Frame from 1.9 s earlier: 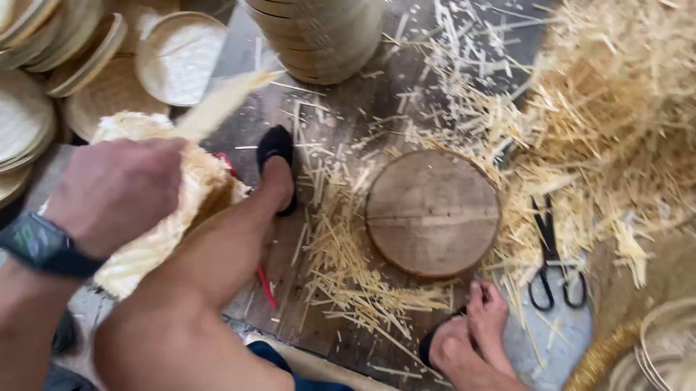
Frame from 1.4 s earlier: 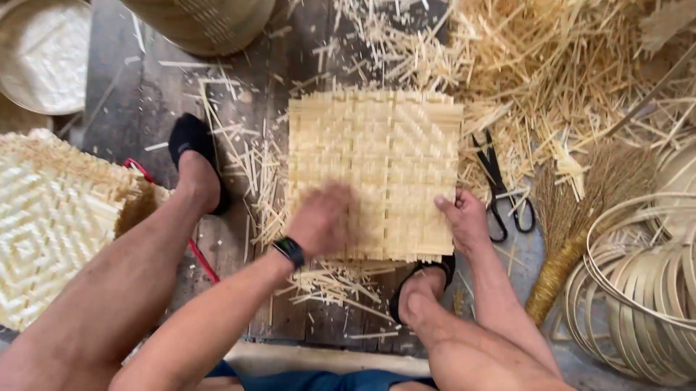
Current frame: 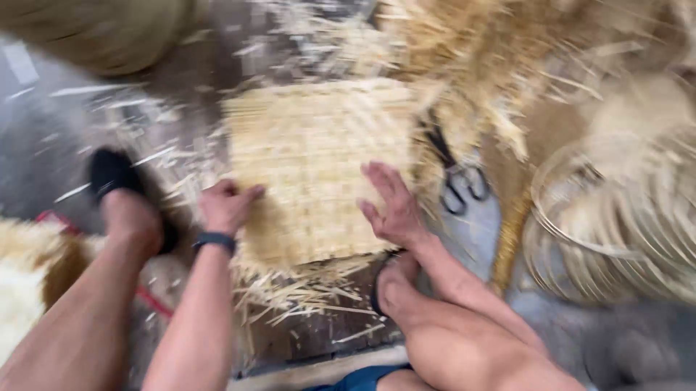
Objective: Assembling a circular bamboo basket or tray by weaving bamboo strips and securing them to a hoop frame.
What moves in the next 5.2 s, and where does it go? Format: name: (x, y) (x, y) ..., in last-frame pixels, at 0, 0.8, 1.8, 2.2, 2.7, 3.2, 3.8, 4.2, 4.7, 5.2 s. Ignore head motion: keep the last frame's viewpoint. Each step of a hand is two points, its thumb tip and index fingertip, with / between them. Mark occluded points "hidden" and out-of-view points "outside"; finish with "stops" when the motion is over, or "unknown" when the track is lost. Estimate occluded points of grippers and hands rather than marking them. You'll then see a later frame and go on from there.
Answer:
woven bamboo mat: (321, 174) (305, 165) (324, 160) stops
thin bamboo hoop: hidden hidden hidden hidden outside outside outside (617, 189) (465, 115) (386, 181)
left hand: (260, 190)/(244, 197) (252, 176)/(225, 172) (279, 155)/(252, 133) (289, 163)/(264, 142) (289, 164)/(269, 144) (290, 164)/(269, 144) (342, 168)/(329, 146) (449, 126)/(469, 138) (315, 141)/(336, 145) (265, 121)/(270, 152)
right hand: (366, 202)/(372, 167) outside outside (664, 245)/(690, 236) (674, 242)/(683, 241) (683, 247)/(692, 239) outside (663, 263)/(660, 249) (635, 173)/(607, 140) (503, 104)/(506, 152)

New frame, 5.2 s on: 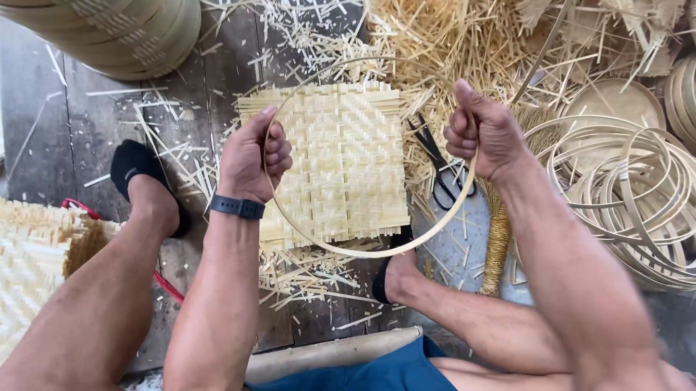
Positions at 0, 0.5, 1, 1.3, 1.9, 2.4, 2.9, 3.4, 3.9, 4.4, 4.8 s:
woven bamboo mat: (328, 165) (328, 165) (328, 165) (328, 165) (328, 165) (328, 165) (321, 146) (327, 156) (318, 162) stops
thin bamboo hoop: (372, 155) (337, 136) (316, 154) (316, 155) (316, 162) (313, 156) (321, 156) (327, 162) (318, 164) stops
left hand: (268, 106)/(272, 133) (239, 119)/(255, 132) (245, 168)/(236, 150) (247, 169)/(240, 160) (252, 174)/(244, 169) (263, 140)/(250, 125) (317, 92)/(315, 91) (317, 91)/(311, 102) (307, 98)/(304, 112) (243, 109)/(246, 124) (223, 143)/(228, 163)
right hand: (464, 86)/(471, 127) (421, 121)/(418, 117) (378, 150)/(380, 134) (379, 150)/(384, 141) (379, 153)/(383, 146) (341, 173)/(354, 139) (293, 223)/(297, 183) (329, 105)/(330, 93) (359, 109)/(360, 136) (450, 88)/(436, 105) (418, 156)/(408, 168)

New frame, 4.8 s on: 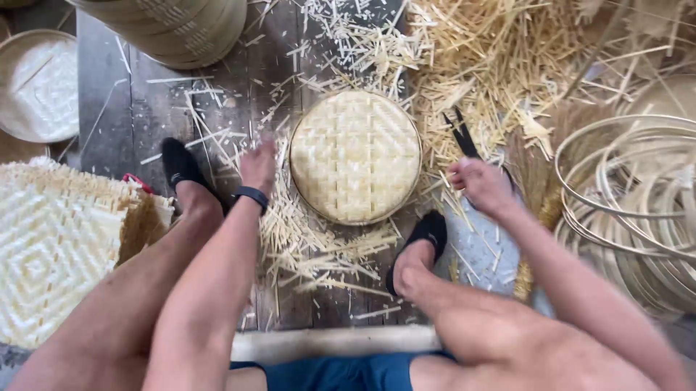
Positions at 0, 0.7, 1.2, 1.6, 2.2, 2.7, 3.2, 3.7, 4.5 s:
woven bamboo mat: (355, 156) (370, 120) (366, 174) (357, 167) (357, 167) (359, 164) (358, 167) (359, 168) (351, 173)
thin bamboo hoop: (355, 157) (370, 119) (366, 174) (357, 167) (357, 167) (359, 164) (358, 167) (359, 168) (351, 173)
round wooden mold: hidden hidden (366, 173) (356, 167) (357, 167) (359, 164) (357, 166) (359, 167) (350, 174)
black scissors: (471, 155) (471, 155) (471, 155) (463, 182) (430, 157) (411, 139) (429, 161) (417, 143) (427, 154)
left hand: (267, 136)/(271, 154) (254, 127)/(285, 127) (335, 136)/(296, 135) (393, 175)/(362, 135) (394, 178)/(372, 135) (390, 187)/(377, 139) (385, 199)/(387, 147) (383, 200)/(387, 148) (393, 185)/(355, 155)
right hand: (463, 161)/(451, 172) (471, 128)/(436, 132) (454, 177)/(461, 174) (461, 215)/(477, 203) (432, 181)/(459, 173) (430, 171)/(452, 159) (430, 185)/(454, 173) (431, 161)/(450, 158) (436, 172)/(451, 162)

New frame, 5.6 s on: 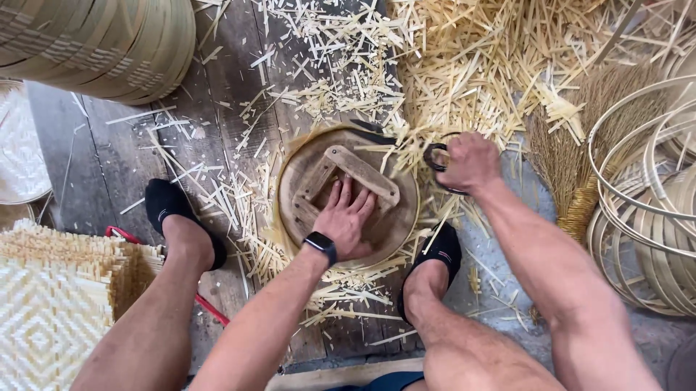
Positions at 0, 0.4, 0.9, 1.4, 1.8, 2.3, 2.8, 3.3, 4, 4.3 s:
black scissors: (415, 150) (405, 150) (402, 145) (418, 170) (432, 164) (430, 165) (438, 167) (438, 161) (409, 147) (437, 163)
left hand: (370, 247)/(369, 188) (399, 199)/(339, 163) (390, 225)/(360, 165) (384, 242)/(373, 176) (384, 241)/(374, 175) (368, 250)/(383, 197) (399, 211)/(354, 178) (386, 230)/(367, 184) (370, 255)/(374, 202) (351, 262)/(373, 218)
right hand: (449, 162)/(466, 159) (434, 176)/(454, 156) (435, 176)/(454, 158) (435, 193)/(459, 173) (453, 177)/(468, 177) (453, 174)/(473, 166) (463, 173)/(476, 167) (459, 169)/(473, 163) (436, 164)/(453, 156) (454, 173)/(472, 162)

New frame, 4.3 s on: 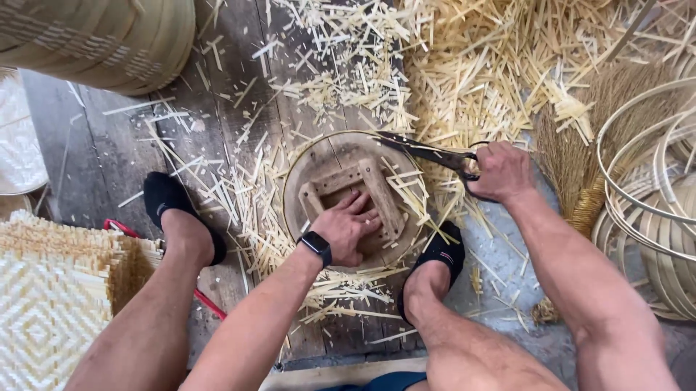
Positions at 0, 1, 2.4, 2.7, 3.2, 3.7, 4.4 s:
woven bamboo mat: (355, 203) (351, 198) (355, 200) (355, 203) (364, 203) (369, 174) (398, 128)
thin bamboo hoop: (355, 203) (351, 198) (355, 200) (355, 203) (364, 203) (369, 174) (403, 135)
round wooden mold: (355, 203) (351, 197) (354, 202) (355, 203) (363, 204) (368, 175) (412, 170)
black scissors: (446, 159) (518, 222) (505, 145) stops
left hand: (356, 257)/(378, 213) (347, 154)/(340, 138) (335, 128)/(323, 140) (312, 150)/(304, 149) (299, 214)/(296, 214) (334, 238)/(324, 238) (348, 201)/(331, 161)
right hand: (462, 168)/(481, 157) (519, 237)/(539, 233) (443, 209)/(445, 218) (445, 201)/(448, 188) (430, 215)/(433, 210) (428, 212)/(432, 213) (475, 137)/(423, 128)

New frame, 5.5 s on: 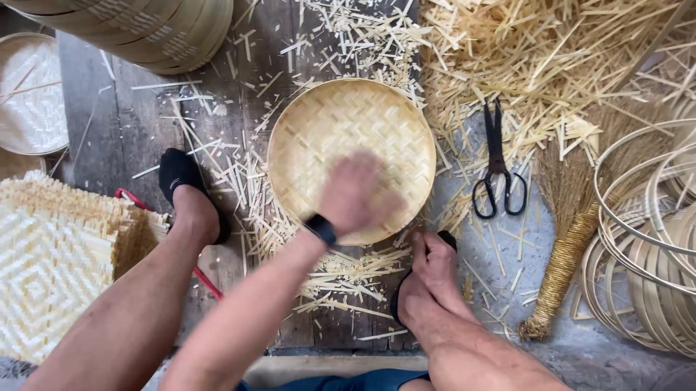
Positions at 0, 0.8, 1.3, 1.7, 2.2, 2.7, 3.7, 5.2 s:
woven bamboo mat: (43, 274) (43, 274) (43, 274) (43, 274) (35, 297) outside (340, 196) (340, 171)
right hand: (416, 237)/(416, 242) (424, 231)/(422, 235) (429, 229)/(427, 233) (434, 229)/(431, 233) (433, 230)/(429, 231) (432, 228)/(429, 231) (461, 199)/(439, 198) (362, 215)/(358, 178)

